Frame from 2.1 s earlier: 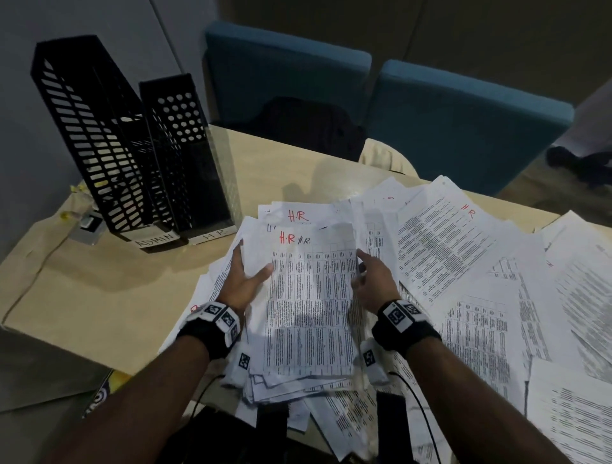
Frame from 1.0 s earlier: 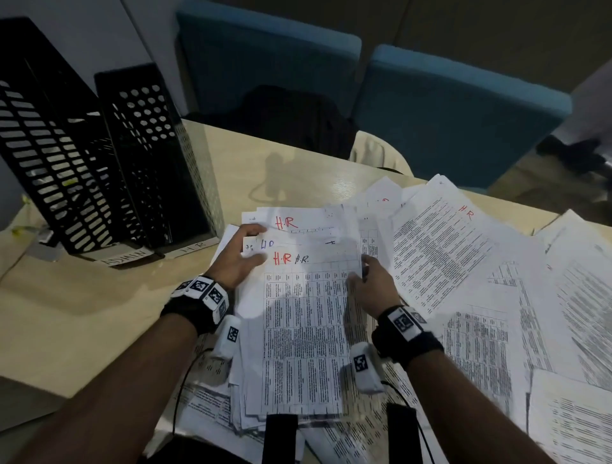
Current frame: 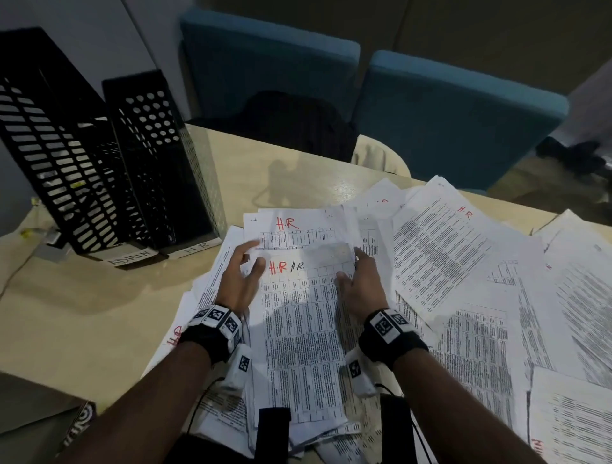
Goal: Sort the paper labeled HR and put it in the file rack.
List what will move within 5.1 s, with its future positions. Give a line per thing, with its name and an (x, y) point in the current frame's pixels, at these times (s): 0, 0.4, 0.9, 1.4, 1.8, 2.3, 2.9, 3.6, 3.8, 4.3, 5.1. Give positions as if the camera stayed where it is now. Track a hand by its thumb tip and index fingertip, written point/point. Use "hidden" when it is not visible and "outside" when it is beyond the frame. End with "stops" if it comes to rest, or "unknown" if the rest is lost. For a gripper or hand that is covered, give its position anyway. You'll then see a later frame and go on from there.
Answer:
thick stack of HR papers: (298, 340) (299, 345) (306, 361) (307, 366) (308, 370) (306, 372) (308, 377) (249, 371) (249, 369) (246, 370) (218, 384)
HR sheets with creased edge: (304, 230) (304, 230) (304, 230) (304, 230) (304, 230) (304, 230) (304, 230) (283, 279) (280, 291) (345, 314) (261, 434)
left hand: (262, 256)/(262, 241) (275, 266)/(266, 244) (289, 284)/(284, 268) (281, 280)/(284, 267) (280, 279)/(281, 266) (287, 288)/(284, 287) (289, 310)/(269, 285) (208, 330)/(205, 326) (205, 332)/(200, 325) (203, 332)/(198, 321) (202, 331)/(199, 317)
right hand: (339, 272)/(354, 251) (339, 263)/(345, 260) (345, 261)/(342, 249) (359, 265)/(359, 272) (335, 276)/(334, 271) (330, 280)/(336, 283) (331, 281)/(333, 285) (322, 278)/(342, 263) (318, 269)/(335, 258) (374, 281)/(399, 271) (317, 315)/(331, 298)

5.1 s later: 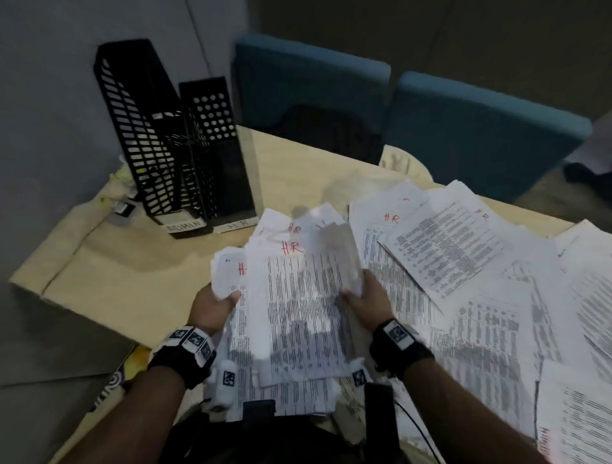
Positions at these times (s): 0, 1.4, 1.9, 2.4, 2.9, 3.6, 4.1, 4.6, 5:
thick stack of HR papers: (247, 340) (292, 327) (319, 295) (362, 278) (391, 289) (378, 292) (382, 295) (393, 311) (372, 299)
uneven bunch of HR sheets: (292, 225) (292, 225) (292, 225) (279, 277) (286, 295) (302, 283) (291, 277) (339, 215) hidden
left hand: (238, 292)/(236, 282) (274, 279)/(261, 265) (291, 260)/(282, 250) (278, 279)/(254, 260) (256, 288)/(244, 285) (294, 302)/(285, 288) (266, 277)/(259, 274) (289, 205)/(276, 185) (344, 284)/(324, 255)
right hand: (339, 288)/(351, 277) (328, 256)/(356, 242) (351, 271)/(360, 266) (396, 265)/(404, 260) (430, 282)/(433, 284) (411, 281)/(419, 284) (419, 285)/(424, 289) (416, 288)/(419, 285) (427, 279)/(429, 283)

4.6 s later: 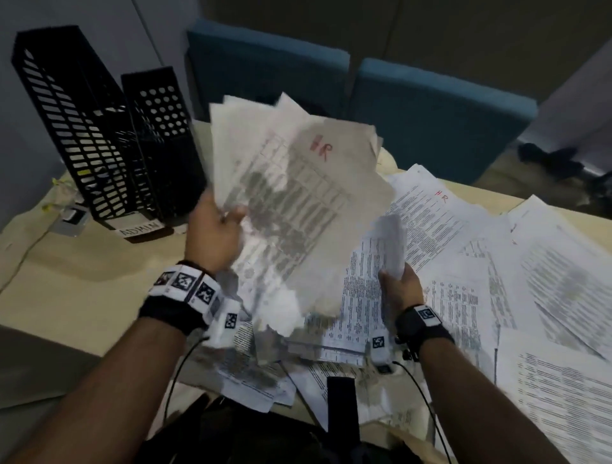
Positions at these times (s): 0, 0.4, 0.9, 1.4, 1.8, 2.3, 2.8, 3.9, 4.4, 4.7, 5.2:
thick stack of HR papers: (361, 297) (340, 287) (337, 286) (338, 288) (340, 290) (348, 292) (346, 295) (344, 294) (343, 294) (334, 355) (339, 292)
HR sheets with red and black labels: (253, 252) (253, 252) (253, 252) (253, 252) (253, 252) (253, 252) (269, 266) (272, 245) (251, 131) (343, 250) hidden
left hand: (245, 199)/(230, 179) (311, 275)/(290, 248) (290, 240)/(289, 230) (307, 237)/(306, 226) (322, 247)/(297, 231) (328, 269)/(310, 262) (266, 269)/(220, 272) (259, 253)/(249, 260) (196, 155)/(124, 118) (296, 214)/(286, 204) (301, 262)/(284, 248)
right hand: (381, 272)/(385, 269) (390, 263)/(394, 266) (387, 282)/(391, 267) (372, 264)/(392, 255) (368, 260)/(385, 254) (384, 261)/(388, 261) (380, 281)/(388, 272) (379, 281)/(391, 273) (376, 280)/(388, 275) (384, 275)/(385, 278) (399, 273)/(404, 262)

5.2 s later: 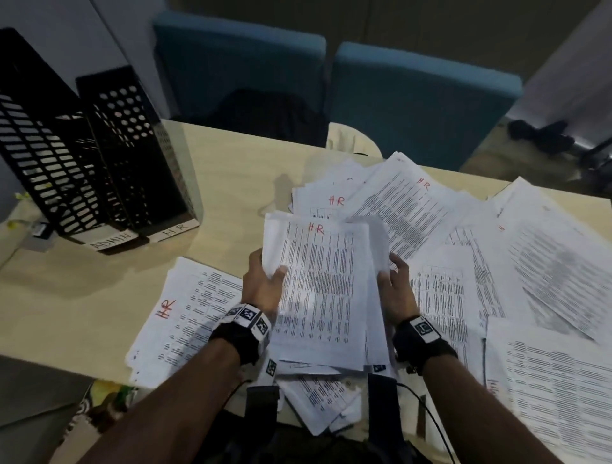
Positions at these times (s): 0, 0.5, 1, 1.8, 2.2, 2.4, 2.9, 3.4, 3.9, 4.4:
thick stack of HR papers: (323, 292) (326, 290) (331, 297) (334, 294) (330, 293) (328, 293) (316, 290) (317, 290) (354, 286) (327, 314)
sheets with large red HR label: (189, 320) (189, 320) (189, 320) (189, 320) (189, 320) (189, 320) (202, 342) (194, 362) (155, 278) (317, 333)
left hand: (282, 264)/(265, 250) (289, 258)/(275, 243) (298, 278)/(269, 254) (316, 287)/(278, 257) (312, 293)/(277, 260) (271, 281)/(260, 253) (197, 316)/(147, 310) (175, 327)/(169, 323) (98, 230)/(94, 214) (301, 261)/(308, 244)
right hand: (383, 268)/(388, 256) (388, 271)/(390, 257) (383, 280)/(390, 261) (374, 263)/(396, 241) (366, 268)/(389, 248) (363, 278)/(369, 267) (348, 275)/(355, 261) (350, 276)/(357, 262) (385, 273)/(395, 263) (365, 280)/(368, 276)

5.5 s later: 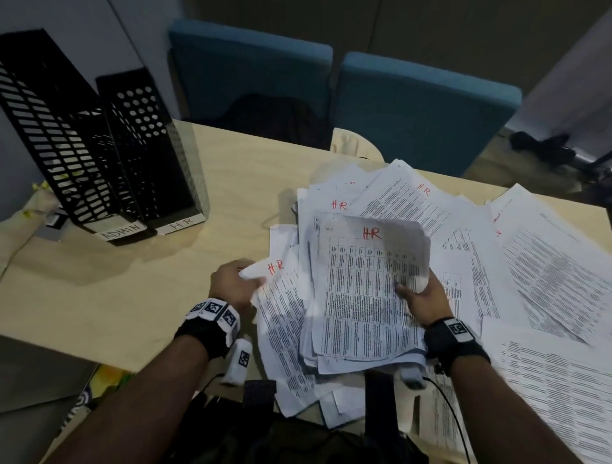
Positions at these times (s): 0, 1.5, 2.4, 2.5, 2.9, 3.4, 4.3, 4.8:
thick stack of HR papers: (367, 292) (456, 307) (449, 307) (452, 307) (473, 323) (456, 321) (464, 302) (457, 292)
HR sheet with printed table: (282, 330) (386, 221) (404, 187) (415, 168) (546, 237) hidden hidden hidden
HR sheet with dense text: (402, 196) hidden (438, 122) (443, 90) (574, 114) hidden hidden hidden
left hand: (261, 279)/(255, 268) (351, 188)/(346, 191) (357, 163)/(346, 162) (359, 147)/(344, 145) (463, 197)/(456, 197) (420, 278)/(402, 272) (432, 233)/(430, 238) (551, 297)/(535, 246)
right hand: (393, 284)/(402, 267) (490, 306)/(497, 296) (487, 301)/(490, 301) (502, 297)/(490, 306) (500, 304)/(491, 304) (536, 310)/(499, 309) (542, 301)/(507, 301) (494, 306)/(509, 303)

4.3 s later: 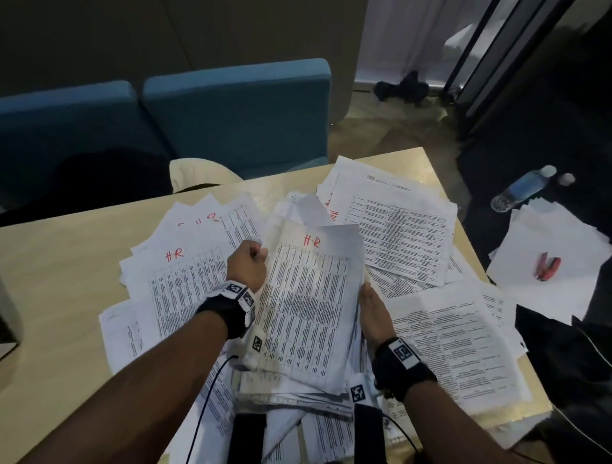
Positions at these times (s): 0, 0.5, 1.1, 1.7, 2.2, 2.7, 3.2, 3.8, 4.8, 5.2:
thick stack of HR papers: (308, 306) (303, 297) (303, 319) (299, 322) (304, 311) (311, 300) (310, 318) (283, 325) (312, 305) (315, 301)
HR sheet with text columns: (182, 287) (182, 287) (182, 287) (194, 285) (193, 295) (148, 305) (237, 315) hidden hidden hidden
HR sheets marked 22: hidden hidden hidden hidden hidden (230, 300) (230, 300) (230, 300) (229, 348) (239, 303)
left hand: (261, 248)/(261, 254) (380, 264)/(357, 217) (295, 237)/(289, 233) (203, 280)/(176, 270) (183, 310)/(130, 320) (87, 328)/(81, 330) (173, 315)/(176, 307) (239, 309)/(243, 313) (162, 352)/(148, 339) (233, 327)/(199, 316)
right hand: (363, 278)/(347, 285) (334, 297)/(356, 282) (345, 299)/(362, 277) (333, 302)/(349, 287) (331, 296)/(346, 287) (334, 292)/(348, 283) (308, 304)/(323, 293) (303, 310)/(317, 293) (342, 301)/(352, 291) (345, 302)/(355, 292)

